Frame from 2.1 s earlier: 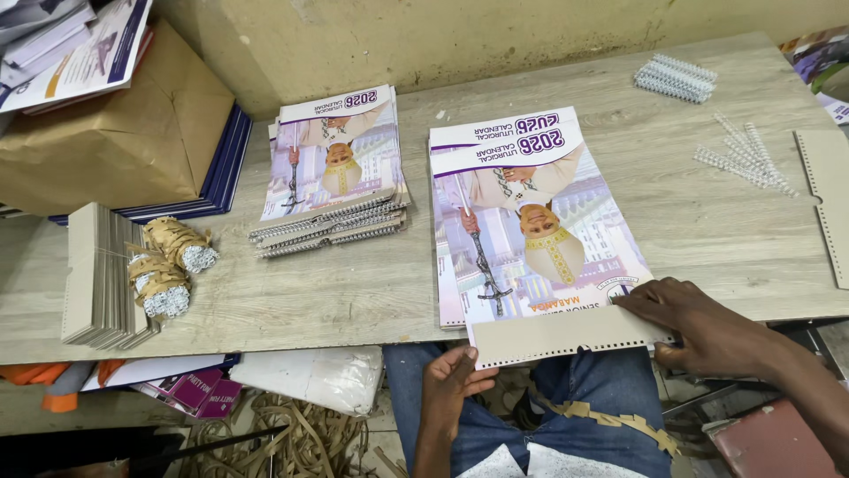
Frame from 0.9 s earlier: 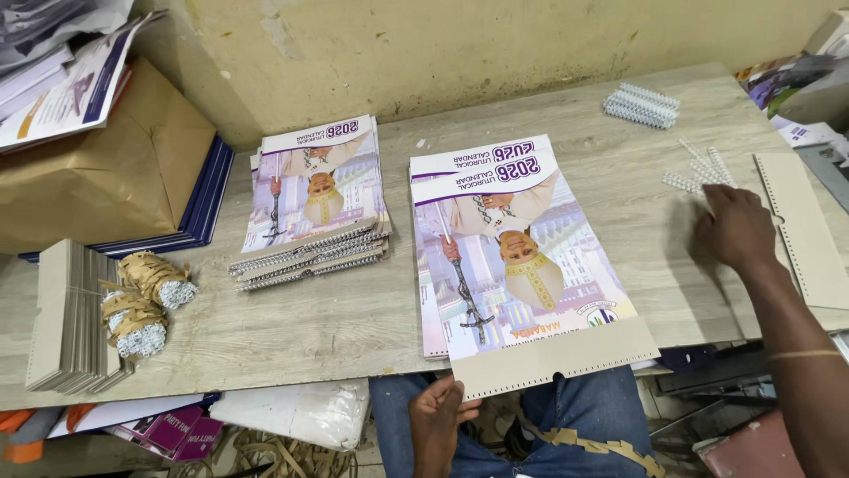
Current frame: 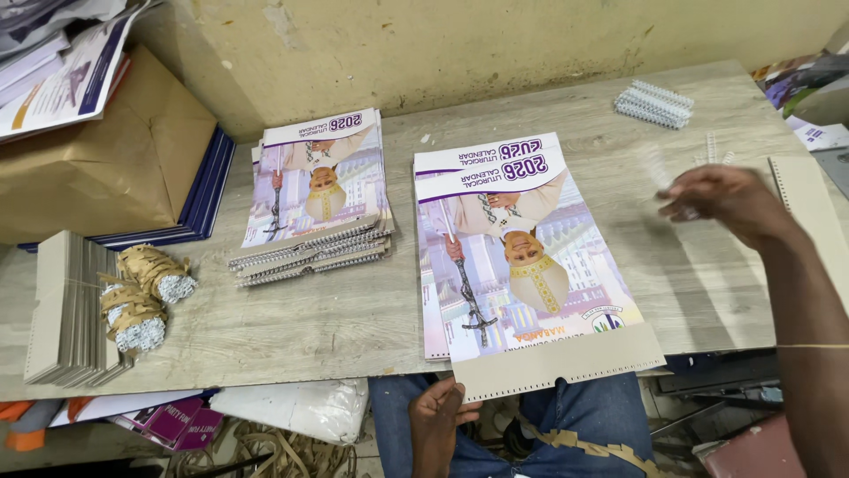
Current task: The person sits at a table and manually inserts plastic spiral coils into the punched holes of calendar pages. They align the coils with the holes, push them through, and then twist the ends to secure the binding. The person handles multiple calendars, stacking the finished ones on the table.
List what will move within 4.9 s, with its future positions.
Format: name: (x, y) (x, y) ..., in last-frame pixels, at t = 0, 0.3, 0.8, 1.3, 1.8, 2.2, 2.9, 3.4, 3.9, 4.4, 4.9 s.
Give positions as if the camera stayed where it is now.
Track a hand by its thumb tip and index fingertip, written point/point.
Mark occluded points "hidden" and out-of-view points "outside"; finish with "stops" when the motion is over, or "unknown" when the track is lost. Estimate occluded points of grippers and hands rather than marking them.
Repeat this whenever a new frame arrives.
2026 liturgical calendar: (524, 264) (524, 264) (523, 264) (524, 264) (525, 264) (524, 263) (524, 262) (517, 255) (516, 253) (510, 261) (506, 265)
punched cardboard strip: (557, 362) (559, 361) (556, 360) (559, 359) (564, 358) (564, 355) (564, 355) (556, 342) (554, 340) (532, 360) (528, 364)
white binding coil: (679, 207) (689, 243) (718, 309) (702, 303) (510, 398) (497, 397) (514, 387) (509, 379) (505, 374) (481, 390) (475, 392)
white binding coil: (653, 166) (628, 191) (628, 191) (628, 191) (628, 191) (628, 191) (628, 191) (628, 191) (628, 191) (628, 191) (611, 183)
left hand: (459, 384)/(453, 374) (462, 386)/(456, 373) (458, 386)/(448, 373) (461, 382)/(456, 370) (464, 381)/(467, 372) (469, 383)/(470, 374) (478, 391)/(468, 372) (479, 382)/(468, 368) (484, 382)/(468, 365) (500, 373)/(519, 399) (489, 375)/(502, 382)
right hand: (681, 194)/(675, 191) (705, 208)/(697, 202) (706, 272)/(730, 266) (706, 304)/(701, 312) (494, 401)/(495, 431) (484, 398)/(491, 391) (509, 386)/(505, 402) (538, 366)/(549, 376) (531, 359)/(544, 373) (600, 374)/(585, 390) (646, 151)/(655, 140)

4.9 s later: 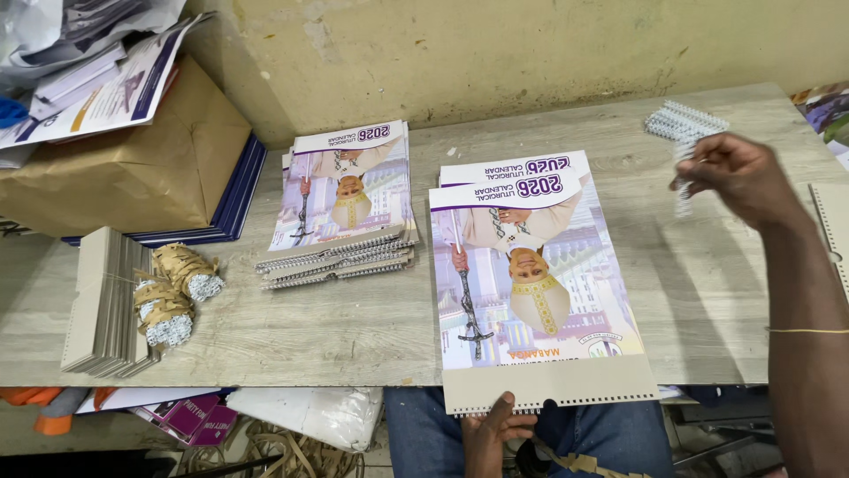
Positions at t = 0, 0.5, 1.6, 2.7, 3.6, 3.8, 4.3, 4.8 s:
white binding coil: (683, 186) (666, 199) (741, 239) (688, 215) (639, 199) (626, 195) (708, 226) (703, 229)
white binding coil: (642, 203) (628, 196) hidden hidden (627, 209) (619, 215) hidden hidden
right hand: (682, 173)/(692, 162) (702, 209)/(691, 194) (749, 228)/(766, 238) (690, 228)/(706, 222) (688, 221)/(688, 226) (619, 196)/(648, 216) (714, 180)/(698, 181) (708, 212)/(735, 230)

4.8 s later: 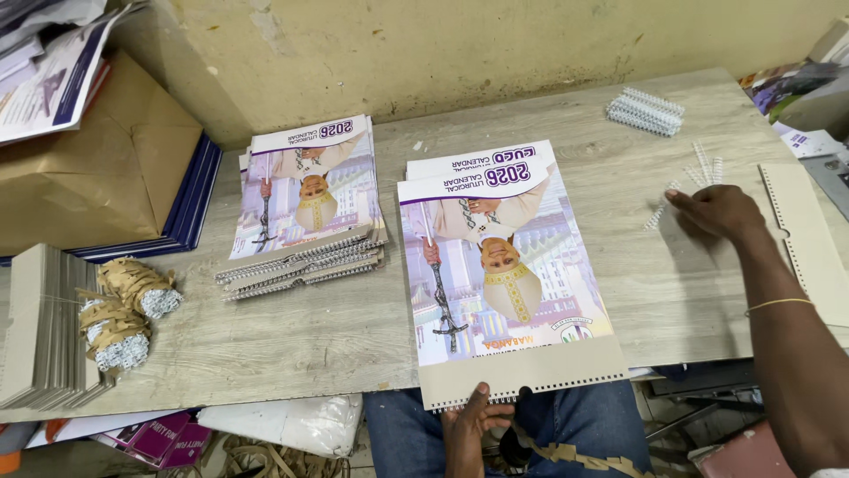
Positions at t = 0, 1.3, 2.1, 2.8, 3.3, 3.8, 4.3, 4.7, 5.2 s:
white binding coil: (659, 212) (604, 152) (547, 298) (533, 294) (512, 301) (512, 303) (519, 305) (516, 313) (553, 321)
white binding coil: hidden (606, 185) (591, 268) (571, 267) (517, 272) (522, 281) (512, 275) (534, 298) (542, 296)
left hand: (483, 384)/(502, 398) (542, 435)/(530, 463) (540, 313)/(534, 296) (510, 306)/(514, 297) (515, 308)/(512, 292) (516, 307)/(514, 297) (518, 311)/(514, 300) (519, 311)/(517, 303) (520, 311)/(523, 305)
right hand: (663, 197)/(689, 212) (602, 191)/(604, 191) (574, 310)/(565, 303) (544, 318)/(540, 294) (545, 308)/(536, 292) (538, 312)/(541, 292) (537, 310)/(543, 300) (532, 313)/(544, 303) (564, 317)/(557, 292)

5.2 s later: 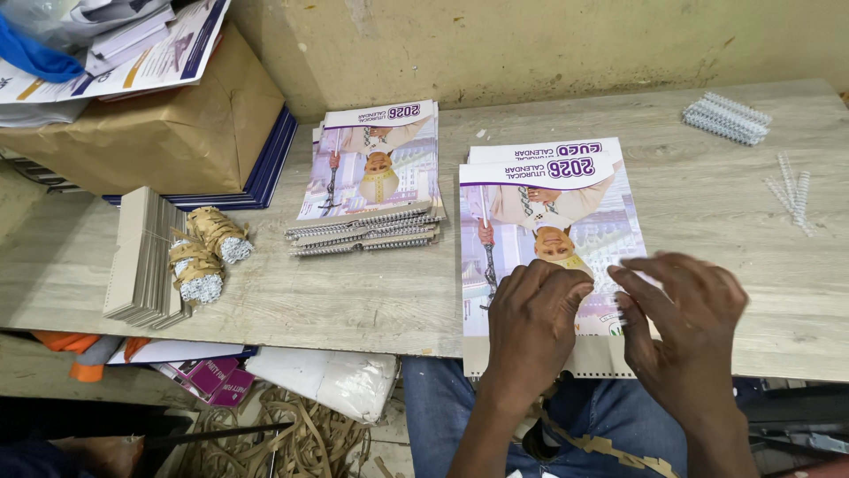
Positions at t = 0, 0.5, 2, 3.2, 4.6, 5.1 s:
punched cardboard strip: (584, 356) (584, 356) (584, 356) (584, 356) (564, 354) (560, 353)
white binding coil: (613, 299) (616, 304) (626, 298) (633, 311) (628, 385) (626, 378)
white binding coil: (601, 279) (609, 279) (586, 289) (598, 295) (749, 259) (749, 259)
left hand: (581, 284)/(585, 279) (589, 307)/(572, 248) (589, 298)/(587, 284) (587, 297)/(590, 290) (558, 360)/(570, 375) (582, 375)/(579, 378)
right hand: (624, 298)/(621, 272) (628, 303)/(612, 333) (607, 287)/(622, 286) (610, 299)/(618, 298) (591, 381)/(586, 395) (592, 375)/(604, 412)

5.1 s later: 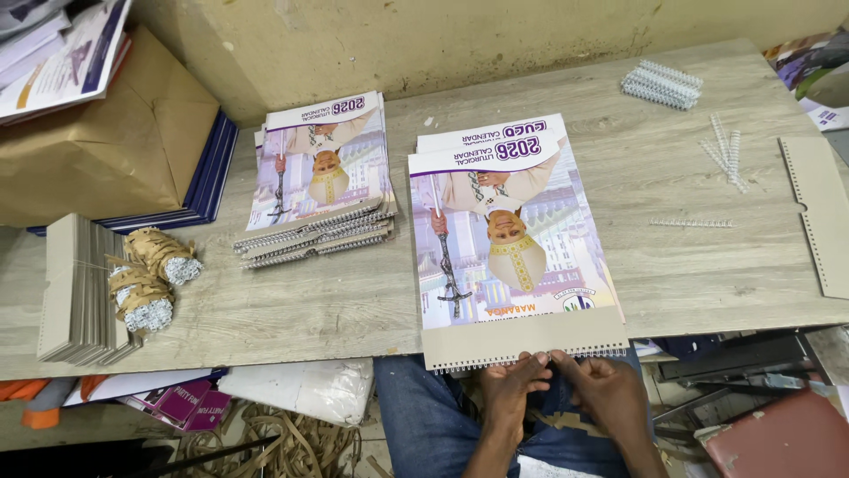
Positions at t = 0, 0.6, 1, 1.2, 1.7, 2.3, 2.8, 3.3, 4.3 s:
2026 liturgical calendar: (507, 242) (508, 243) (510, 250) (504, 256) (303, 163) (317, 172) stops
punched cardboard strip: (524, 337) (520, 339) (520, 348) (502, 358) (292, 204) (304, 222) stops
white binding coil: (478, 365) (473, 366) (465, 374) (436, 380) hidden hidden hidden hidden hidden
white binding coil: (588, 353) (576, 355) (577, 366) (560, 391) hidden hidden hidden hidden hidden
2026 liturgical calendar: (488, 133) (488, 133) (488, 133) (488, 133) (488, 133) (516, 224) (511, 220) (527, 260) (515, 256)
punched cardboard strip: (821, 215) (821, 215) (821, 215) (821, 215) (821, 215) (821, 215) (821, 215) (821, 215) (650, 254)
left hand: (545, 356)/(544, 359) (540, 352)/(541, 363) (500, 363)/(496, 370) (436, 365)/(422, 393) (265, 220)/(244, 228) (555, 344)/(548, 300) (536, 297)/(537, 298) (419, 358)/(466, 360) (458, 356)/(462, 349)
right hand: (556, 355)/(570, 389) (607, 342)/(602, 347) (589, 359)/(571, 389) (572, 371)/(553, 418) (342, 199)/(355, 210) (497, 420)/(490, 428) (582, 354)/(563, 340) (594, 345)/(574, 387) (711, 316)/(716, 257)

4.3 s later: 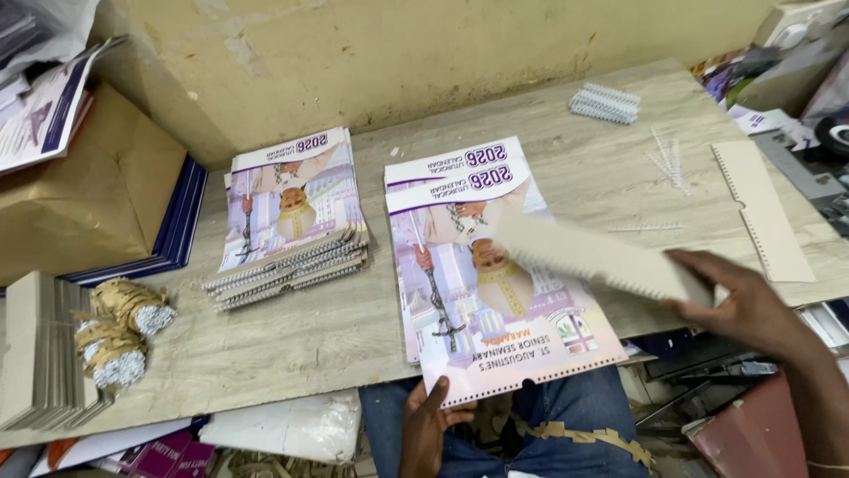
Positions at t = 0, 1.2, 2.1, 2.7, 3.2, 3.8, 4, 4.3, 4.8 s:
white binding coil: (643, 228) (643, 228) (500, 385) (491, 408) (495, 378) (491, 378) (491, 377) (433, 390) (428, 402)
2026 liturgical calendar: (491, 272) (492, 269) (496, 257) (497, 256) (497, 254) (491, 256) (488, 254) (469, 266) (462, 275)
punched cardboard strip: (604, 262) (516, 363) (513, 350) (497, 351) (505, 348) (515, 347) (518, 345) (475, 360) (473, 363)
small bunch of white binding coils: (669, 161) (669, 161) (669, 161) (669, 161) (669, 161) (669, 161) (669, 161) (669, 161) (629, 164)
left hand: (443, 377)/(447, 370) (432, 388)/(441, 390) (447, 378)/(461, 376) (448, 378)/(462, 381) (464, 384)/(464, 373) (464, 381)/(459, 366) (466, 376)/(444, 378) (470, 372)/(490, 383) (463, 380)/(479, 390)
right hand: (675, 313)/(673, 257) (624, 284)/(608, 254) (486, 392)/(480, 403) (475, 401)/(468, 386) (492, 386)/(496, 391) (518, 358)/(522, 383) (519, 353)/(519, 380) (579, 393)/(552, 415) (641, 172)/(642, 169)

